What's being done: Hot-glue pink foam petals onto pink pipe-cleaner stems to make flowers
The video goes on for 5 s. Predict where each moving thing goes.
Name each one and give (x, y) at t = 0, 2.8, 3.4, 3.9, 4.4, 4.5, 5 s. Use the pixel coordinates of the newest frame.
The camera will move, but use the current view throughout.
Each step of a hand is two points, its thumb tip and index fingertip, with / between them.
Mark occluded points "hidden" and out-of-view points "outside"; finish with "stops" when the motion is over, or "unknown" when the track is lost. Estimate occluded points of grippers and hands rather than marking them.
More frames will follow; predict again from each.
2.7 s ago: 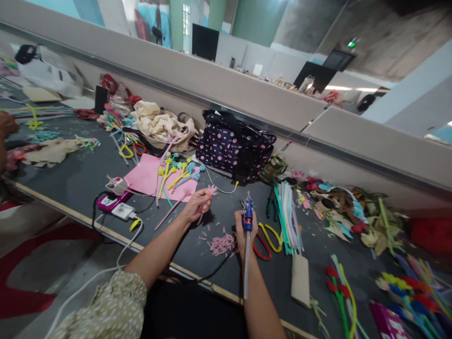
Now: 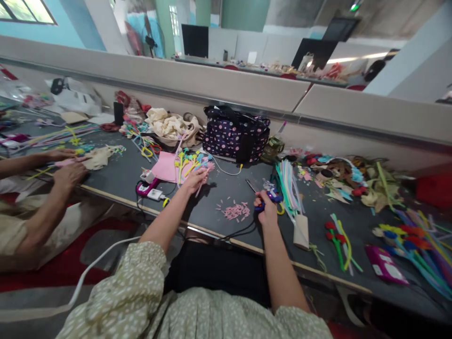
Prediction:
pink flower with pipe-cleaner stem: (205, 173) hidden (197, 180) stops
blue hot glue gun: (270, 193) (271, 211) (266, 210) (239, 201) (231, 184) stops
right hand: (259, 191)/(260, 194) (267, 207)/(263, 211) (262, 209)/(260, 212) (233, 208)/(237, 201) (227, 190)/(230, 187) (228, 191)/(231, 188) (230, 188)/(233, 186)

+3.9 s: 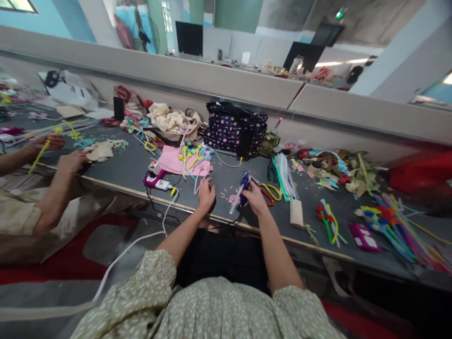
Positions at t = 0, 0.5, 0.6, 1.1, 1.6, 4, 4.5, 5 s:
blue hot glue gun: (244, 184) (235, 172) (234, 172) (235, 172) (232, 175) stops
pink pipe cleaner: hidden hidden hidden hidden hidden (306, 173) (328, 160) (291, 165)
right hand: (239, 190)/(243, 184) (231, 178)/(234, 175) (232, 178)/(235, 175) (233, 176)/(236, 175) (232, 178)/(234, 178) (305, 181)/(309, 178) (317, 177)/(318, 171) (293, 180)/(292, 175)

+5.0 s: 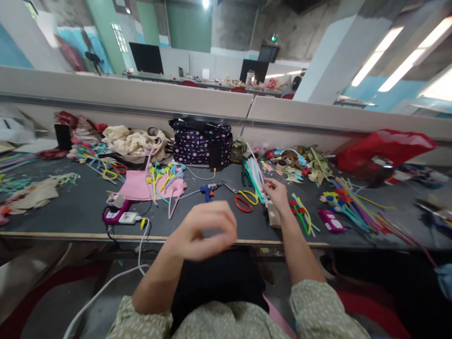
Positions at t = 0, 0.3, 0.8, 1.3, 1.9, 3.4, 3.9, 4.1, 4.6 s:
pink pipe cleaner: (259, 171) (241, 179) (215, 205) (208, 285) (233, 322) (222, 296) (225, 297) (229, 303) (234, 300)
left hand: (232, 244)/(232, 246) (222, 191)/(224, 191) (222, 211)/(224, 209) (219, 282)/(224, 273) (234, 330)/(238, 323) (226, 296)/(228, 287) (226, 292)/(227, 281) (233, 303)/(234, 298) (235, 312)/(232, 306)
right hand: (264, 185)/(263, 180) (246, 198)/(244, 192) (237, 224)/(236, 213) (247, 284)/(239, 281) (248, 312)/(242, 311) (228, 302)/(221, 295) (236, 317)/(227, 312) (238, 307)/(234, 308) (238, 296)/(238, 293)

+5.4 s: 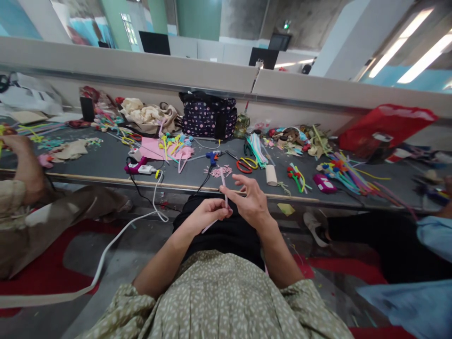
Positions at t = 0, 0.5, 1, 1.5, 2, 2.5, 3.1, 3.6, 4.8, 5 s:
pink pipe cleaner: (226, 202) (224, 200) (223, 198) (223, 199) (223, 193) (216, 198) (225, 199) (231, 195) (235, 197) (237, 196)
left hand: (231, 211)/(228, 214) (226, 210)/(224, 209) (225, 208)/(222, 207) (225, 210)/(224, 208) (224, 197)/(221, 199) (217, 190)/(215, 190) (224, 195)/(221, 193) (228, 200)/(228, 194) (232, 204)/(234, 204) (233, 205)/(234, 207)
right hand: (234, 195)/(223, 189) (235, 194)/(229, 193) (232, 198)/(231, 198) (231, 197)/(231, 198) (225, 202)/(225, 202) (209, 226)/(214, 227) (230, 200)/(230, 194) (236, 195)/(234, 196) (238, 196)/(236, 200) (236, 197)/(237, 201)

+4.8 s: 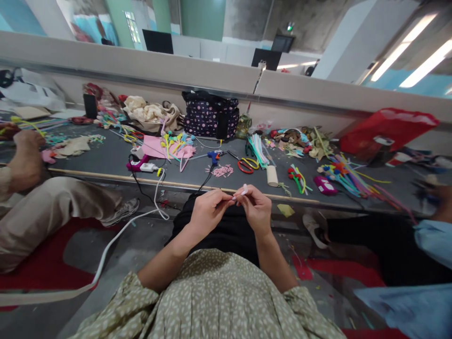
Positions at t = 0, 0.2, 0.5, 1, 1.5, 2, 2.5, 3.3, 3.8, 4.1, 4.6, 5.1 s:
pink pipe cleaner: (237, 196) (239, 194) (240, 192) (234, 195) (231, 196) (229, 197) (229, 197) (232, 198) (232, 198) (232, 199) (230, 210) (231, 202)
left hand: (234, 203)/(235, 203) (234, 204)/(235, 206) (233, 201)/(232, 205) (233, 203)/(229, 208) (230, 203)/(230, 208) (227, 197)/(224, 199) (227, 200)/(228, 201) (231, 202)/(229, 201) (228, 202)/(231, 202) (232, 202)/(231, 205) (235, 212)/(232, 214) (231, 204)/(230, 206)
right hand: (239, 195)/(238, 199) (238, 196)/(238, 200) (237, 197)/(237, 198) (233, 203)/(234, 205) (232, 199)/(232, 203) (242, 191)/(236, 197) (232, 199)/(230, 199) (236, 199)/(234, 202) (234, 201)/(233, 202) (236, 202)/(234, 203) (235, 207)/(236, 212) (236, 201)/(236, 205)

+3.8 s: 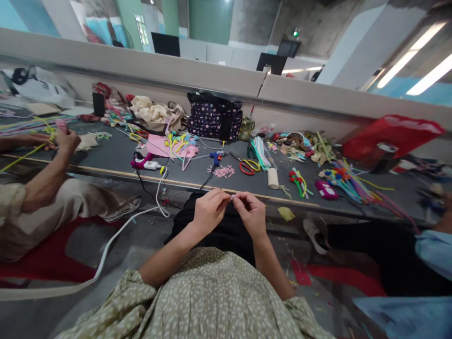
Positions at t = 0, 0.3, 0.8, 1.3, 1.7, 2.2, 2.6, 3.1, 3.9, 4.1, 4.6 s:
pink pipe cleaner: (232, 197) (233, 198) (231, 209) (232, 201) (233, 200) (234, 202) (231, 207) (233, 199) (234, 199) (232, 199) (228, 203)
left hand: (229, 201)/(232, 201) (233, 201)/(231, 204) (235, 211)/(232, 213) (231, 203)/(231, 205) (231, 205)/(233, 206) (234, 205)/(235, 209) (235, 207)/(233, 210) (233, 201)/(234, 205) stops
right hand: (234, 200)/(234, 201) (236, 201)/(234, 202) (235, 206)/(236, 211) (236, 200)/(236, 204) (237, 200)/(236, 203) (237, 203)/(237, 203) (238, 202)/(237, 204) (238, 199)/(236, 200) stops

